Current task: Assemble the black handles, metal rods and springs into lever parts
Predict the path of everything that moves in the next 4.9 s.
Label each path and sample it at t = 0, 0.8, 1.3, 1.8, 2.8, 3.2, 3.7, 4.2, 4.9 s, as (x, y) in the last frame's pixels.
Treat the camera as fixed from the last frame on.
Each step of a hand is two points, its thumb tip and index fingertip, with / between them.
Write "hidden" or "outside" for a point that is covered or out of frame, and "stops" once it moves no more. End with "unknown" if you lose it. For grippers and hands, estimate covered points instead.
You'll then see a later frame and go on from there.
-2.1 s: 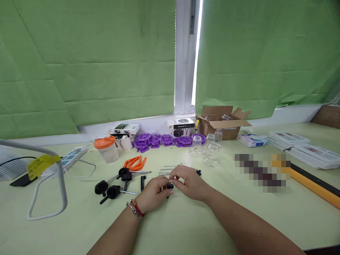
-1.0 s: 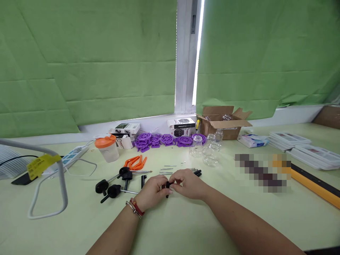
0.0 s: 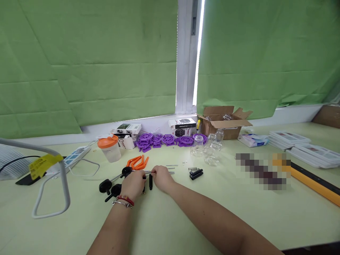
black L-shaped handle: (195, 173) (195, 173) (195, 173) (199, 173) (198, 172) (198, 171) (179, 173) (175, 178) (175, 179)
left hand: (144, 180)/(145, 182) (144, 180)/(145, 181) (154, 173)/(153, 174) (165, 180)/(166, 180) (165, 181)/(166, 182) (166, 181)/(167, 181) (173, 178)/(175, 174) (169, 175)/(171, 178) (170, 178)/(172, 179)
right hand: (153, 174)/(151, 176) (152, 176)/(151, 178) (181, 162)/(177, 162) (195, 172)/(193, 173) (197, 174)/(195, 174) (196, 173)/(194, 172) (170, 180)/(171, 178) (192, 159)/(187, 160) (186, 162)/(183, 163)

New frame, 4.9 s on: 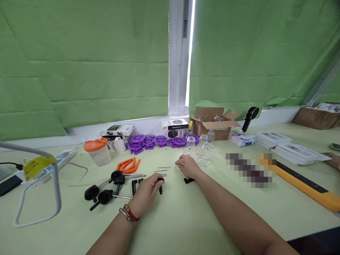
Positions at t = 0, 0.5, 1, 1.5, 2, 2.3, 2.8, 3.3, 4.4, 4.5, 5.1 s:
black L-shaped handle: (161, 186) (161, 186) (161, 185) (159, 184) (148, 176) (148, 176) (149, 177) (149, 177) (155, 180) stops
left hand: (162, 181)/(164, 183) (162, 182)/(164, 183) (162, 184)/(164, 183) (161, 184)/(163, 181) (151, 178)/(151, 175) (151, 178)/(151, 175) (152, 178)/(152, 176) (152, 178)/(152, 176) (158, 183)/(157, 181) stops
right hand: (179, 164)/(175, 165) (175, 168)/(173, 170) (173, 170)/(172, 172) (171, 172)/(170, 174) (165, 171)/(162, 177) (166, 172)/(163, 177) (163, 172)/(161, 175) (163, 171)/(161, 174) stops

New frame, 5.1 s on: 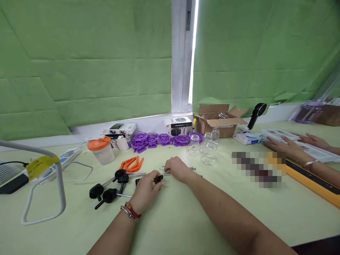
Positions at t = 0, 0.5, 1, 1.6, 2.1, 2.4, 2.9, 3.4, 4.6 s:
black L-shaped handle: (158, 179) (159, 180) (159, 179) (159, 179) (159, 179) (159, 179) (162, 180) (164, 183) (165, 185)
small metal coil spring: (191, 168) (191, 168) (191, 168) (191, 168) (191, 168) (191, 168) (191, 168) (189, 168) (175, 176)
left hand: (163, 183)/(161, 181) (163, 183)/(161, 181) (163, 183)/(161, 181) (163, 183)/(161, 181) (163, 182)/(162, 185) (163, 182)/(162, 185) (165, 183)/(164, 186) (166, 184)/(165, 187) (167, 188)/(166, 190)
right hand: (169, 170)/(167, 174) (170, 171)/(168, 174) (171, 170)/(168, 175) (170, 170)/(168, 174) (164, 175)/(162, 177) (163, 175)/(161, 178) (192, 153)/(191, 153) (195, 172)/(193, 169) (181, 173)/(179, 174)

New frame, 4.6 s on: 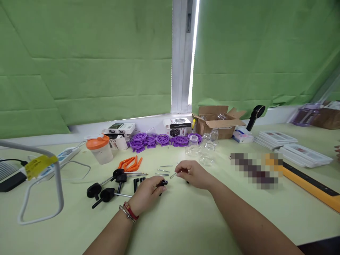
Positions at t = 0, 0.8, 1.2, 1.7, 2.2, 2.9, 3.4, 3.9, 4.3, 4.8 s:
black L-shaped handle: (163, 184) (165, 185) (164, 185) (162, 191) (155, 180) (151, 177) stops
black L-shaped handle: (196, 179) (196, 179) (196, 179) (196, 179) (196, 179) (193, 179) (193, 180) (178, 178) (167, 184) (168, 187)
left hand: (165, 188)/(164, 190) (167, 189)/(165, 192) (166, 188)/(166, 191) (165, 189)/(169, 183) (157, 177)/(158, 176) (154, 177)/(152, 181) (152, 176)/(149, 179) (167, 180)/(166, 169) (168, 183)/(169, 183) (171, 185)/(171, 187)
right hand: (179, 173)/(177, 173) (171, 180)/(171, 179) (171, 182)/(168, 185) (170, 186)/(166, 186) (186, 163)/(186, 164) (196, 181)/(194, 176) (198, 184)/(195, 179) (182, 184)/(179, 181) (187, 162)/(186, 162) (182, 164)/(180, 163)

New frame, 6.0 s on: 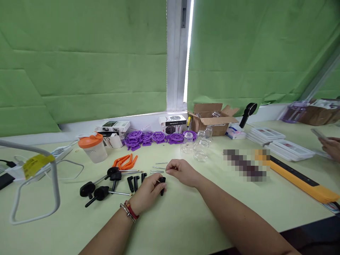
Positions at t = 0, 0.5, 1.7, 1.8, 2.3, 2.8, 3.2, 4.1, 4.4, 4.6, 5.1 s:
small metal coil spring: hidden hidden (176, 170) (175, 168) (166, 172) (164, 175) hidden hidden hidden hidden hidden
left hand: (166, 183)/(166, 186) (164, 184)/(167, 184) (164, 183)/(165, 185) (165, 183)/(165, 185) (165, 183)/(164, 186) (164, 183)/(165, 185) (164, 183)/(166, 185) (164, 183)/(165, 185) (164, 183)/(165, 185) (165, 182)/(165, 185) (163, 182)/(163, 176)
right hand: (168, 172)/(167, 173) (164, 176)/(162, 179) (179, 171)/(175, 172) (176, 169)/(174, 169) (167, 169)/(168, 167) (164, 175)/(166, 174) (164, 179)/(164, 178) (164, 180)/(164, 179) (164, 179)/(164, 179) (164, 178)/(164, 178) (162, 173)/(162, 177)

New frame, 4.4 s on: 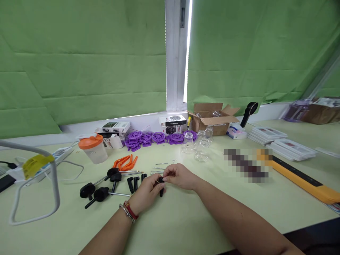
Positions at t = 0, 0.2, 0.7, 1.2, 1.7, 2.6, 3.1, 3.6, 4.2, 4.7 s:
black L-shaped handle: (161, 186) (162, 185) (160, 183) (160, 184) (157, 185) (147, 182) (146, 182) (146, 180) stops
left hand: (164, 184)/(165, 186) (164, 183)/(165, 186) (163, 183)/(163, 177) (155, 176)/(155, 171) (143, 175)/(145, 172) (143, 180)/(146, 176) (145, 177)/(147, 177) (147, 178)/(147, 177) (146, 178)/(148, 175) (146, 177)/(147, 174)
right hand: (164, 180)/(164, 180) (164, 179)/(164, 179) (162, 174)/(162, 178) (162, 177)/(159, 177) (159, 177)/(156, 177) (151, 175)/(151, 176) (151, 176)/(151, 176) (151, 177)/(151, 176) stops

